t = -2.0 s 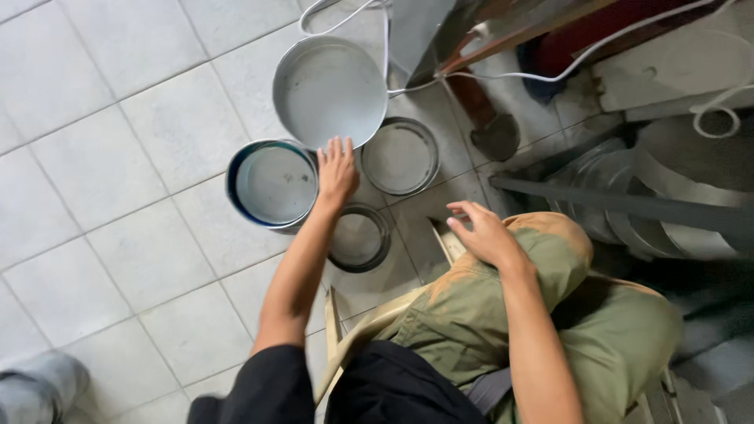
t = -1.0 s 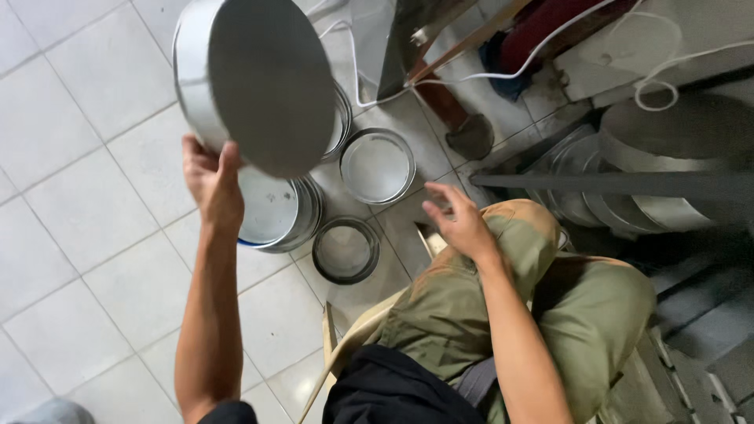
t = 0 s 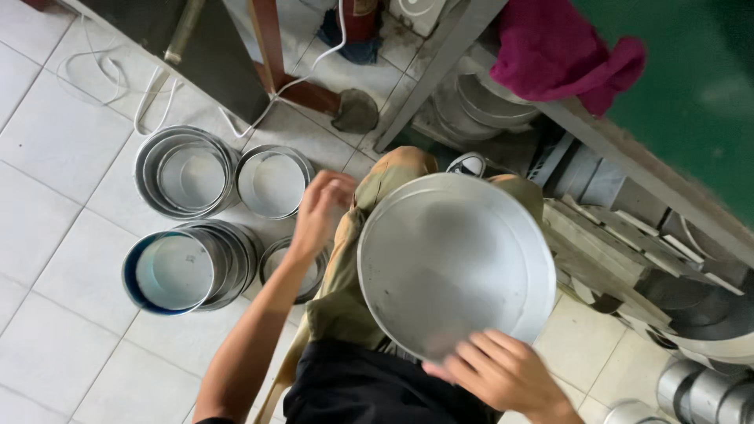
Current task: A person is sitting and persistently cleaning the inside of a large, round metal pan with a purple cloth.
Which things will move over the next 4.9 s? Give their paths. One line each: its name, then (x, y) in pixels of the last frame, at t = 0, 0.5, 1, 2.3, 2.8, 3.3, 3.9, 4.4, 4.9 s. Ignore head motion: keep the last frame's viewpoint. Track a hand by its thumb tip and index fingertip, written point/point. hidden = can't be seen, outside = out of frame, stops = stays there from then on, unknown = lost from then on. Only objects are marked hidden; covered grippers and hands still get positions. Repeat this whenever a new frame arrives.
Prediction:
large round metal pan: (456, 270) (461, 275) (506, 303) (555, 301) (579, 305) (546, 302) (542, 302) stops
purple cloth: (560, 57) (560, 57) (612, 122) (473, 258) (527, 221) (457, 229) (484, 215) (481, 211) (450, 232)
left hand: (338, 191)/(356, 190) (384, 251)/(392, 215) (438, 257)/(450, 218) (506, 251)/(512, 220) (496, 284)/(512, 213) (469, 281)/(485, 219) (460, 295)/(486, 223) (461, 286)/(485, 219) (460, 289)/(479, 218)
right hand: (422, 375)/(470, 383) (580, 170)/(604, 120) outside (510, 302)/(529, 272) (544, 268)/(587, 233) (457, 298)/(469, 263) (492, 262)/(528, 225) (482, 259)/(526, 224) (460, 287)/(459, 252)

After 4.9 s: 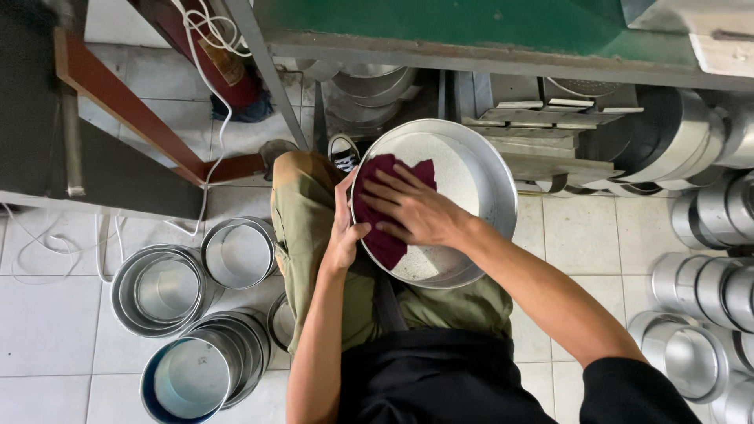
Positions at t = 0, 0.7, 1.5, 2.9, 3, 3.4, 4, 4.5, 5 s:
purple cloth: (391, 206) (450, 180) (389, 195) (465, 204) (448, 179) (391, 236) (393, 185) (392, 196) (419, 182)
left hand: (367, 230)/(355, 171) (375, 233)/(367, 172) (359, 216)/(356, 171) (373, 237)/(362, 177) (372, 236)/(362, 177) (348, 205)/(353, 166) (353, 200)/(357, 168) (345, 197)/(344, 182) (352, 206)/(360, 168)
right hand: (378, 232)/(363, 206) (430, 195)/(455, 161) (375, 221)/(366, 184) (458, 227)/(474, 190) (439, 198)/(453, 162) (389, 266)/(383, 261) (378, 211)/(379, 168) (376, 225)/(372, 182) (423, 196)/(431, 172)

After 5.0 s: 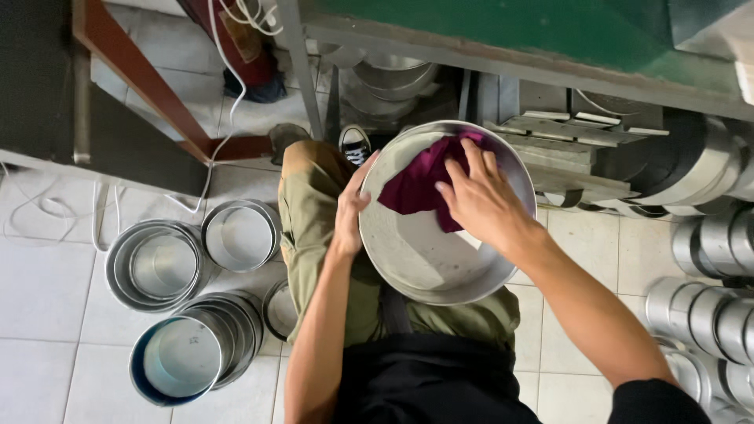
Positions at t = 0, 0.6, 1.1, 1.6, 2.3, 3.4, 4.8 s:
purple cloth: (438, 180) (404, 241) (423, 180) (402, 231) (405, 220) (403, 228) (435, 176)
right hand: (441, 195)/(452, 171) (403, 275)/(372, 262) (404, 202)/(418, 163) (385, 264)/(374, 237) (389, 259)/(377, 226) (392, 255)/(379, 235) (420, 192)/(428, 174)

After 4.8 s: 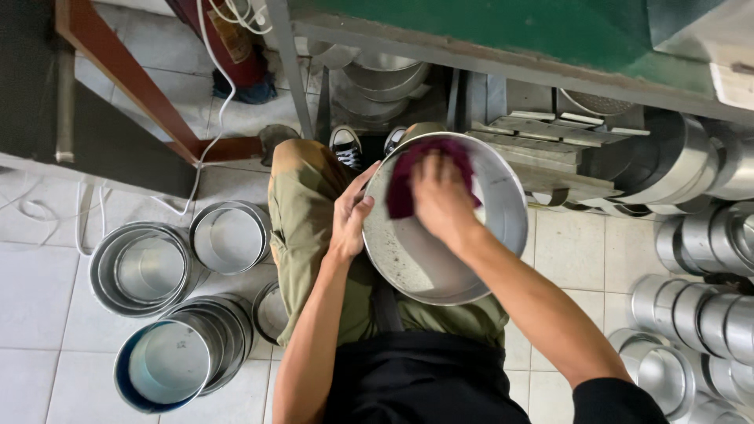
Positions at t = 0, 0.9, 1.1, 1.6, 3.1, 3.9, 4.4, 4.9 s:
large round metal pan: (444, 219) (452, 216) (449, 218) (451, 219) (454, 220) (457, 221) (459, 213) (459, 211)
purple cloth: (430, 178) (463, 191) (433, 178) (421, 190) (478, 203) (424, 191) (421, 180) (423, 191)
right hand: (415, 193)/(423, 175) (434, 212)/(473, 188) (399, 207)/(439, 161) (403, 220)/(407, 172) (455, 227)/(469, 191) (409, 218)/(411, 176) (410, 207)/(419, 164) (415, 203)/(453, 178)

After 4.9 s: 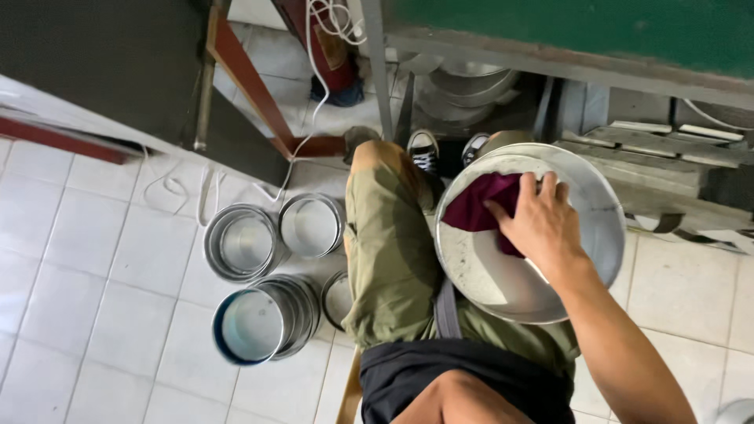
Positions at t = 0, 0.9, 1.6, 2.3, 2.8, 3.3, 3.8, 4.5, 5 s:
purple cloth: (492, 208) (499, 221) (467, 249) (531, 285) (483, 213) (559, 227) (479, 266) (495, 208) (546, 272)
right hand: (483, 220)/(527, 198) (488, 225)/(524, 207) (464, 267)/(445, 245) (515, 305)/(526, 266) (463, 239)/(475, 197) (538, 245)/(561, 219) (488, 303)/(464, 286) (496, 229)/(488, 210) (525, 287)/(560, 262)

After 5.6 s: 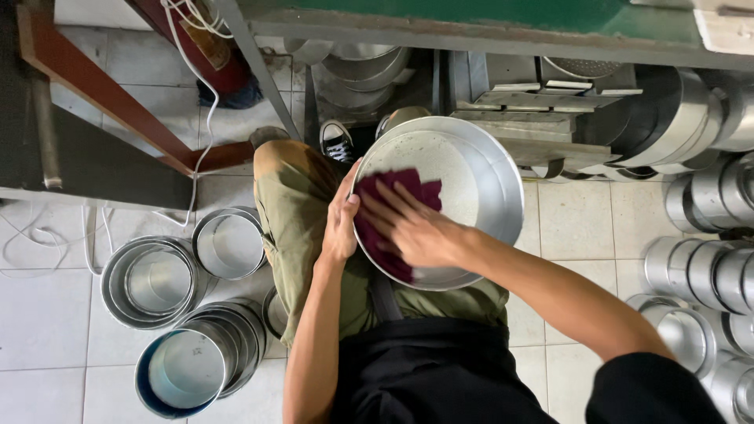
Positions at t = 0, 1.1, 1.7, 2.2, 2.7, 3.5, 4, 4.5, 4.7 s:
purple cloth: (395, 219) (477, 236) (398, 209) (403, 230) (407, 236) (471, 186) (410, 237) (444, 185) (449, 187)
right hand: (386, 249)/(370, 222) (476, 263)/(473, 233) (389, 226)/(377, 228) (410, 262)/(404, 262) (405, 263)/(388, 252) (443, 210)/(462, 169) (413, 271)/(377, 245) (419, 212)/(436, 166) (427, 209)/(430, 184)

